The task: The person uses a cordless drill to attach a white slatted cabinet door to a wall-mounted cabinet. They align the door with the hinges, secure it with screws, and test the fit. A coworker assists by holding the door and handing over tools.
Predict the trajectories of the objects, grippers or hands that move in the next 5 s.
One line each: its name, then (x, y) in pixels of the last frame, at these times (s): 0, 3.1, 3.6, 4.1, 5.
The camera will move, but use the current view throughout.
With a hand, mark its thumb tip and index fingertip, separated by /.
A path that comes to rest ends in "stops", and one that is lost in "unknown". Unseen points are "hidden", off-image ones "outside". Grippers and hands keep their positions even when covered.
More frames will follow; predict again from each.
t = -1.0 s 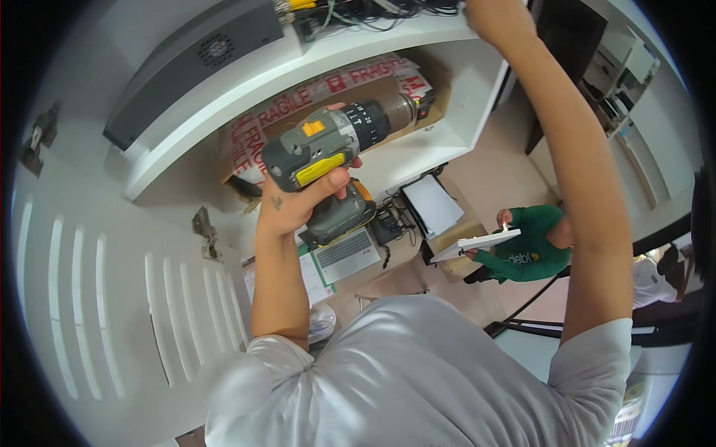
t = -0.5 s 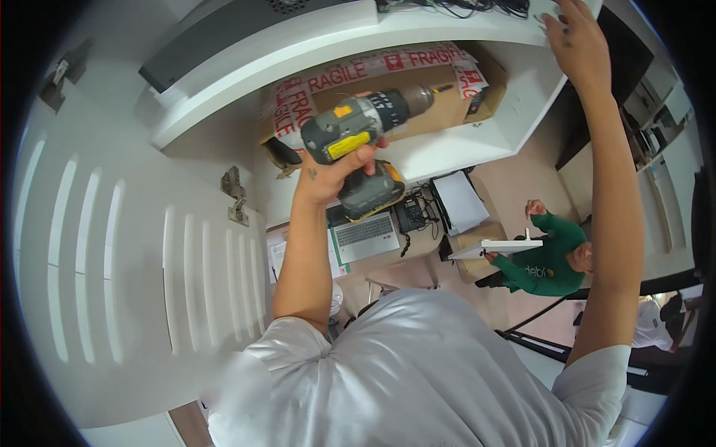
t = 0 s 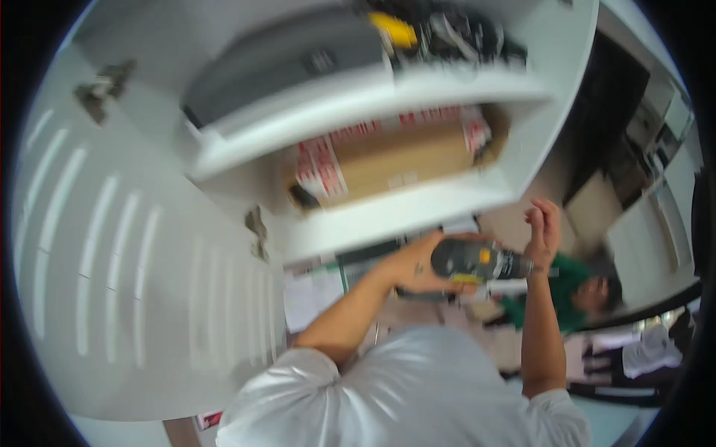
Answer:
gray and yellow cordless drill: (470, 264) (432, 283) (428, 278) stops
left hand: (468, 299)/(490, 248) (436, 283)/(437, 282) (430, 278)/(433, 276) (435, 274)/(430, 259) (481, 208)/(479, 189)

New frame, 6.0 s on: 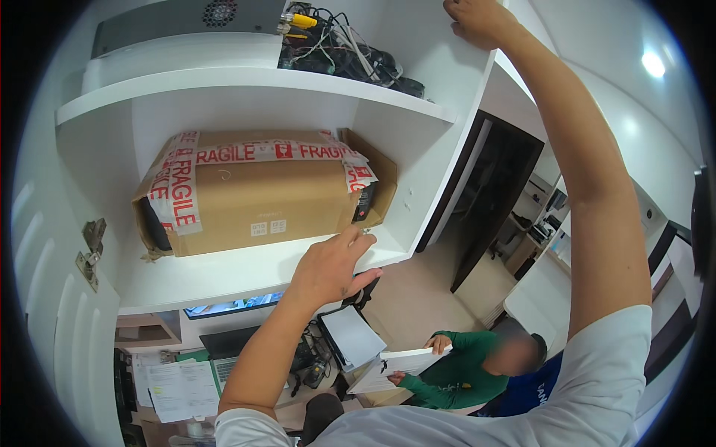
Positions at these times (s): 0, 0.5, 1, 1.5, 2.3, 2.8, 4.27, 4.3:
left hand: (380, 273)/(369, 244) (382, 272)/(372, 239) (368, 268)/(366, 238) (353, 254)/(354, 230) (349, 250)/(348, 232) (387, 261)/(394, 246) (392, 271)/(399, 257) (393, 271)/(400, 258)
right hand: (463, 25)/(464, 16) (484, 1)/(490, 10) (459, 318)/(457, 325) (461, 352)/(460, 351) (464, 355)/(464, 353) outside (395, 436)/(396, 435) (395, 436)/(397, 435)

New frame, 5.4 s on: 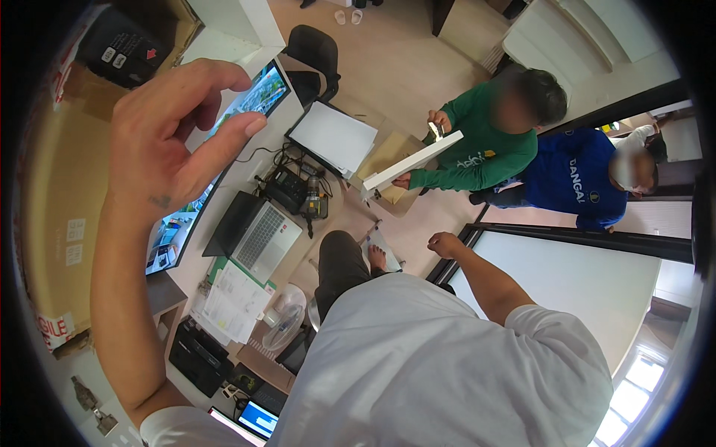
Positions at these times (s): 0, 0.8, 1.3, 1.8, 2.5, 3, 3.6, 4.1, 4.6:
right hand: (428, 248)/(431, 244) (426, 250)/(429, 247) (427, 248)/(430, 245) (421, 244)/(422, 236) (410, 426)/outside (515, 401)/(538, 375) (515, 227)/(532, 201) (458, 162)/(458, 160) (415, 178)/(416, 169)

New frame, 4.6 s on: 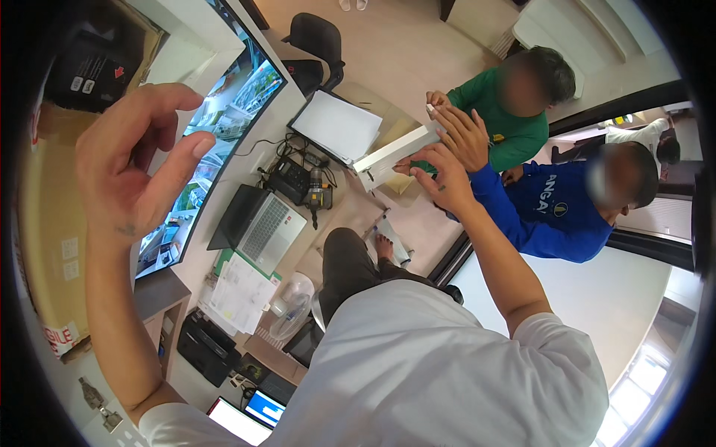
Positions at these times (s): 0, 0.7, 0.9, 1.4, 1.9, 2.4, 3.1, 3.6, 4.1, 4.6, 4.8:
white slatted cabinet door: (397, 153) (397, 153) (397, 153) (408, 167) (411, 168) (410, 169) (407, 170) (406, 175) (392, 176) (358, 180) (357, 163)
left hand: (201, 136)/(188, 103) (196, 135)/(184, 107) (201, 138)/(185, 107) (205, 143)/(187, 110) (207, 145)/(186, 112) (209, 145)/(189, 114) (203, 142)/(190, 108) (207, 141)/(191, 113) (211, 142)/(192, 116) (213, 149)/(191, 116) (214, 155)/(192, 117)
right hand: (416, 171)/(417, 162) (382, 181)/(373, 156) (385, 185)/(379, 167) (404, 198)/(395, 186) (408, 202)/(398, 191) (410, 203)/(400, 192) (410, 202)/(401, 192) (411, 202)/(401, 192) (413, 199)/(401, 182) (446, 105)/(445, 101) (437, 122)/(431, 121)

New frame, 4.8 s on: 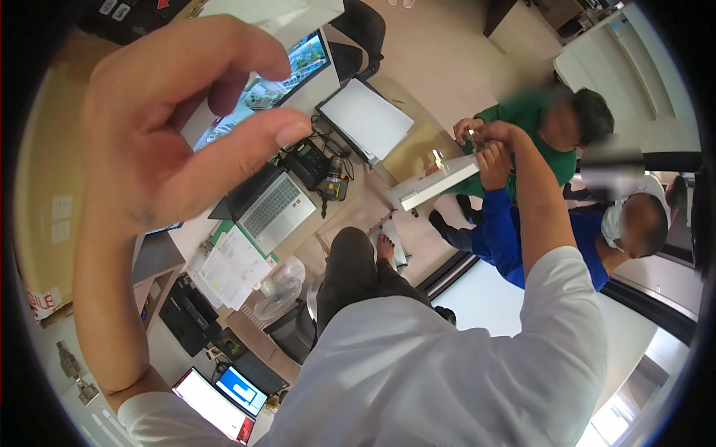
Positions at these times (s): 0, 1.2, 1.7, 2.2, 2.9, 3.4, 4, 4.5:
white slatted cabinet door: (439, 182) (443, 172) (456, 173) (461, 172) (467, 183) (422, 227) (454, 222) (452, 229)
left hand: (274, 131)/(255, 75) (308, 145)/(282, 73) (268, 145)/(254, 76) (254, 149)/(236, 73) (265, 132)/(261, 72) (305, 135)/(287, 82) (327, 154)/(287, 126) (323, 155)/(290, 111)
right hand: (473, 139)/(466, 136) (473, 141)/(467, 140) (477, 151)/(469, 146) (474, 148)/(464, 141) (437, 190)/(448, 174) (435, 169)/(451, 166) (444, 175)/(457, 162) (445, 186)/(456, 178)

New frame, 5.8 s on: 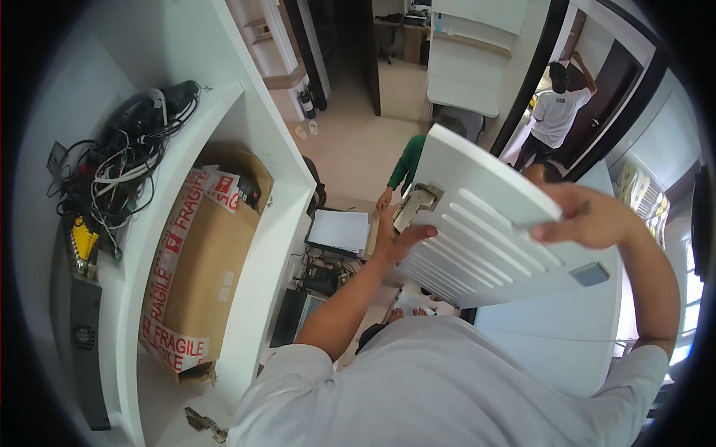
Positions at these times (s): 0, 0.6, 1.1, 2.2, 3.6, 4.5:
white slatted cabinet door: (492, 238) (484, 126) (477, 101) (429, 83) (387, 24) (367, 16)
left hand: (435, 230)/(427, 209) (384, 128)/(374, 116) outside (280, 192)/(300, 174) (224, 52)/(160, 57) outside/(188, 2)
right hand: (540, 237)/(513, 201) (524, 257)/(532, 227) (531, 224)/(538, 197) (509, 150)/(506, 127) (468, 114)/(470, 90) (464, 122)/(467, 100)

